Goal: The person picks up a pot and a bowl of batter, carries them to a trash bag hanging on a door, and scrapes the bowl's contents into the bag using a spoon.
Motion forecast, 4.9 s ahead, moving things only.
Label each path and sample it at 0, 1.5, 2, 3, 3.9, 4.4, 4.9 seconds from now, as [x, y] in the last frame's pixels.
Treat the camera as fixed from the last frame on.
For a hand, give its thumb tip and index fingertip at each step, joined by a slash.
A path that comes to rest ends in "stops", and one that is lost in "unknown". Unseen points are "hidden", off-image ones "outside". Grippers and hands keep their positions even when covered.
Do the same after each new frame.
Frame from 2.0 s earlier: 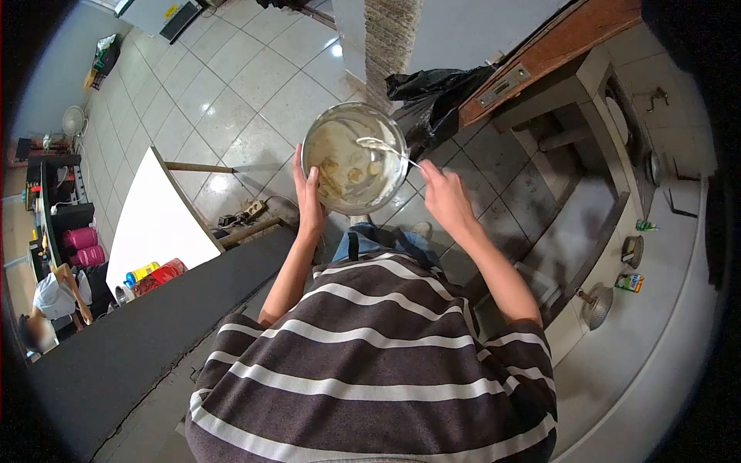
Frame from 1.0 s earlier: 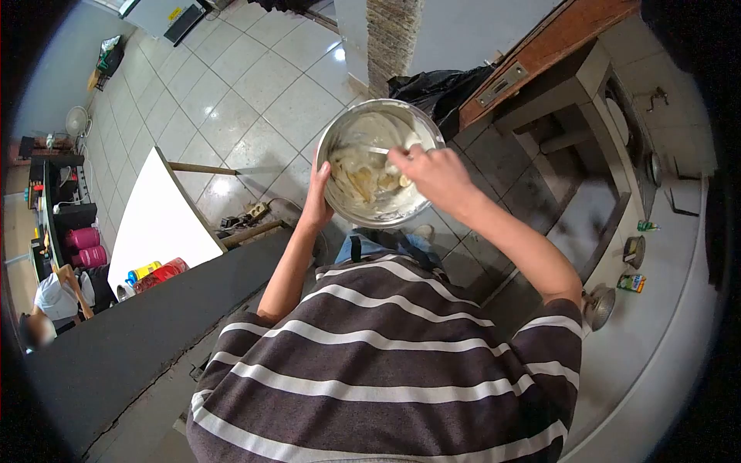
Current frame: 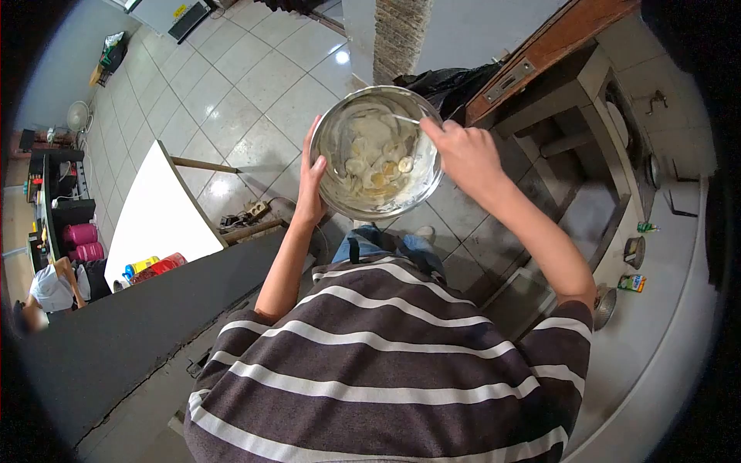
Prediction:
steel mixing bowl: [377, 153] [346, 154] [360, 165] [348, 163] [383, 178] [389, 194] [350, 417]
metal spoon: [399, 117] [379, 196] [375, 199] [382, 183] [421, 219] [325, 249] [224, 401]
left hand: [314, 157]/[324, 140] [311, 163]/[293, 139] [322, 171]/[309, 145] [318, 169]/[301, 149] [335, 169]/[354, 167] [328, 107]/[358, 137] [179, 12]/[210, 8]
right hand: [447, 142]/[432, 124] [398, 199]/[400, 204] [393, 201]/[395, 212] [405, 191]/[407, 204] [453, 234]/[449, 221] [369, 269]/[408, 270] outside/[276, 434]

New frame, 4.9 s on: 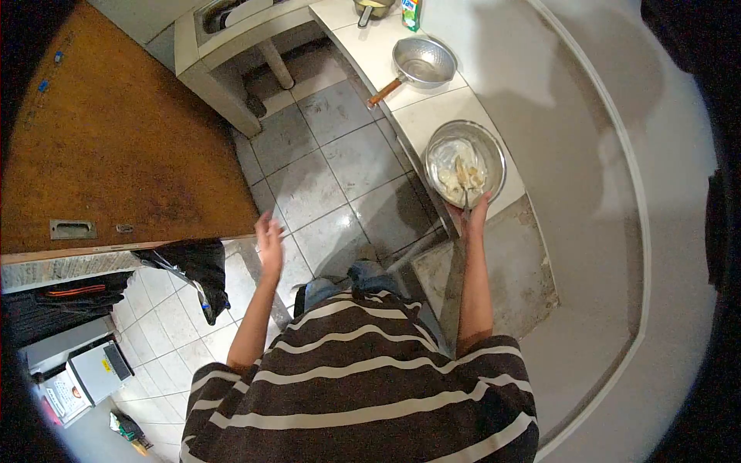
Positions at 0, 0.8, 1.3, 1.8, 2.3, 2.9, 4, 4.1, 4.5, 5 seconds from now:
steel mixing bowl: [465, 164] [478, 119] stops
metal spoon: [465, 192] [486, 134] [486, 134] [486, 134] [486, 127] [491, 126] [482, 88] [464, 80] [297, 129] [199, 204]
black plastic trash bag: [197, 272] [221, 220] [211, 223] [227, 221] [226, 222] [233, 217] [225, 220] [221, 225] [212, 211] [192, 221]
left hand: [275, 223]/[269, 214] [206, 245]/[198, 250] [208, 246]/[203, 244] [198, 244]/[196, 245] [195, 247]/[189, 251] [200, 245]/[198, 248] [193, 250]/[190, 253] [191, 254]/[187, 255] [192, 246]/[191, 249] [186, 254]/[187, 256]
right hand: [490, 190]/[474, 182] [517, 160]/[508, 164] [492, 143]/[488, 150] [484, 135]/[479, 147] [486, 133]/[485, 141] [492, 138]/[490, 138] [491, 106]/[491, 116] [478, 99]/[480, 111] [328, 133]/[342, 145] [224, 218]/[224, 216]

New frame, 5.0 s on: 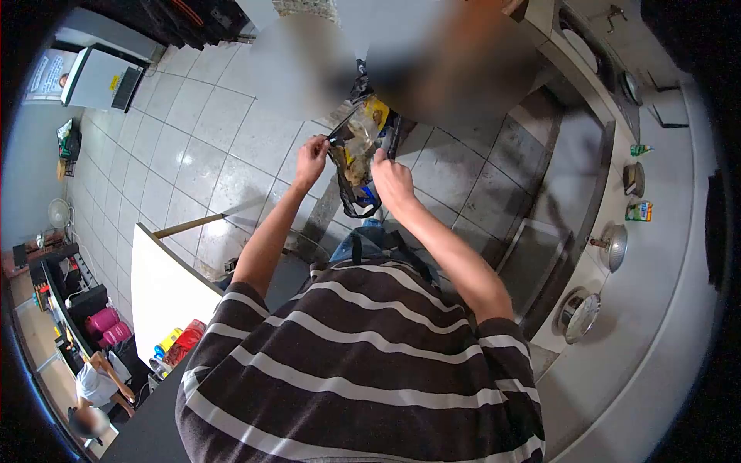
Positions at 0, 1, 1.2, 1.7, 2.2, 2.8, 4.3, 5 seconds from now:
metal spoon: [381, 141] [447, 187] [530, 250] [584, 340] [573, 343] [577, 339] [596, 324] [601, 296]
black plastic trash bag: [361, 145] [404, 135] [413, 156] [407, 163] [424, 169] [657, 341] stops
left hand: [328, 143]/[326, 143] [336, 143]/[336, 139] [333, 145]/[333, 136] [338, 134]/[334, 133] [353, 141]/[352, 142] [594, 298]/[592, 282] [566, 323]/[556, 293] [582, 331]/[573, 306]
right hand: [383, 166]/[386, 165] [463, 216]/[455, 229] [534, 287]/[521, 293] [581, 353]/[579, 352] [577, 352]/[574, 353] [582, 348]/[577, 346] [605, 322]/[610, 317] [606, 305]/[608, 299]

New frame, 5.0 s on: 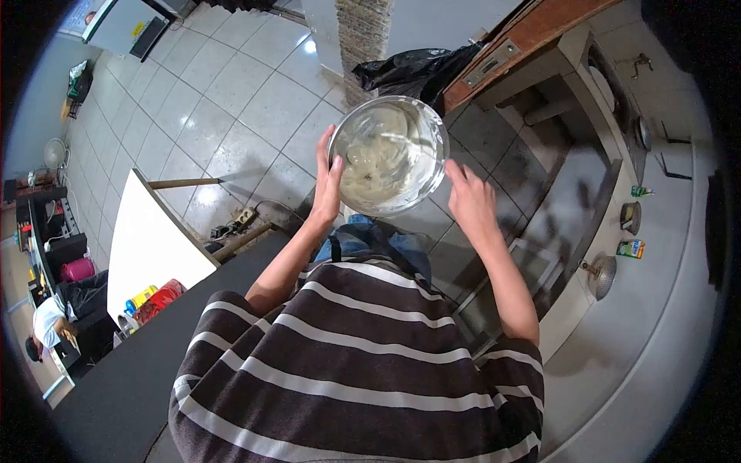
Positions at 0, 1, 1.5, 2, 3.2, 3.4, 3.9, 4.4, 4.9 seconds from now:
steel mixing bowl: [388, 155] [382, 142] [372, 127] [366, 134] [317, 141] [313, 142] [318, 139] [332, 136] [344, 125]
metal spoon: [426, 154] [416, 121] [403, 165] [370, 181] [428, 167] [420, 161] [422, 159] [397, 151] [371, 154]
left hand: [339, 156]/[330, 128] [305, 148]/[316, 122] [294, 144]/[312, 123] [307, 155]/[301, 123] [266, 164]/[268, 148] [261, 166]/[262, 150] [263, 163]/[266, 148] [272, 157]/[277, 137] [267, 149]/[289, 129]
right hand: [456, 183]/[450, 166] [466, 155]/[456, 142] [438, 192]/[431, 189] [391, 186]/[394, 200] [441, 179]/[437, 190] [424, 179]/[427, 178] [430, 190]/[435, 185] [428, 175]/[426, 177] [415, 184]/[405, 167]

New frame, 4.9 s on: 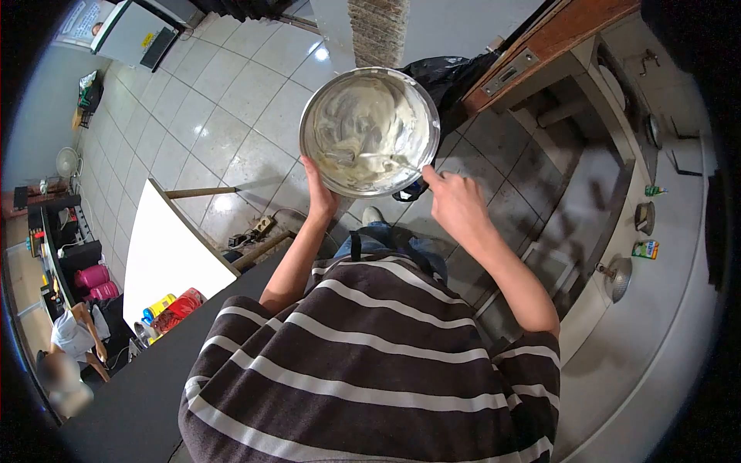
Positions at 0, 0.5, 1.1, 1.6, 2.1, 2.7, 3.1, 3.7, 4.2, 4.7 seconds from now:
steel mixing bowl: [369, 132] [380, 127] [387, 140] [362, 135] [340, 128] [324, 130] [328, 129] [334, 129] [369, 136] [399, 135]
metal spoon: [401, 162] [394, 178] [391, 179] [420, 159] [450, 169] [435, 158] [436, 158] [438, 166] [443, 173] [424, 171]
left hand: [300, 157]/[316, 136] [317, 158]/[316, 127] [334, 170]/[321, 132] [308, 156]/[311, 136] [291, 152]/[297, 137] [276, 159]/[286, 146] [280, 158]/[291, 144] [284, 156]/[296, 142] [319, 152]/[323, 134] [350, 141]/[351, 114]
right hand: [441, 189]/[432, 174] [419, 193]/[416, 201] [414, 183]/[418, 195] [449, 175]/[452, 188] [465, 185]/[462, 195] [441, 179]/[445, 176] [441, 181]/[447, 177] [443, 189]/[447, 185] [466, 193]/[459, 196] [444, 197]/[443, 191]

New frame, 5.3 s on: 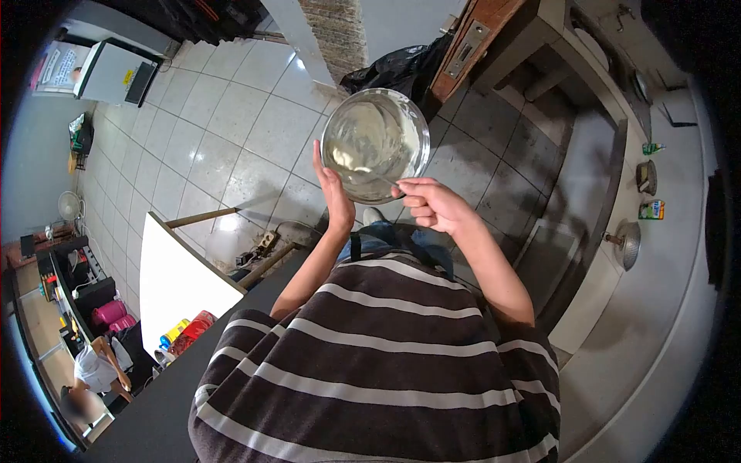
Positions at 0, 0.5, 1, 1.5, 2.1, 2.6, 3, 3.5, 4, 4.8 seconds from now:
steel mixing bowl: [375, 146] hidden hidden hidden [303, 173] [305, 175] [311, 173] [318, 165] [334, 154] [324, 146]
metal spoon: [383, 181] [431, 145] [426, 117] [413, 114] [412, 122] [412, 125] [398, 128] [435, 141] [420, 151] [364, 174]
right hand: [403, 185]/[398, 196] [444, 162]/[432, 164] [424, 144]/[423, 135] [411, 143]/[416, 134] [418, 143]/[419, 140] [413, 139]/[408, 138] [394, 146]/[401, 136] [445, 166]/[440, 152] [444, 180]/[433, 166] [398, 181]/[389, 176]

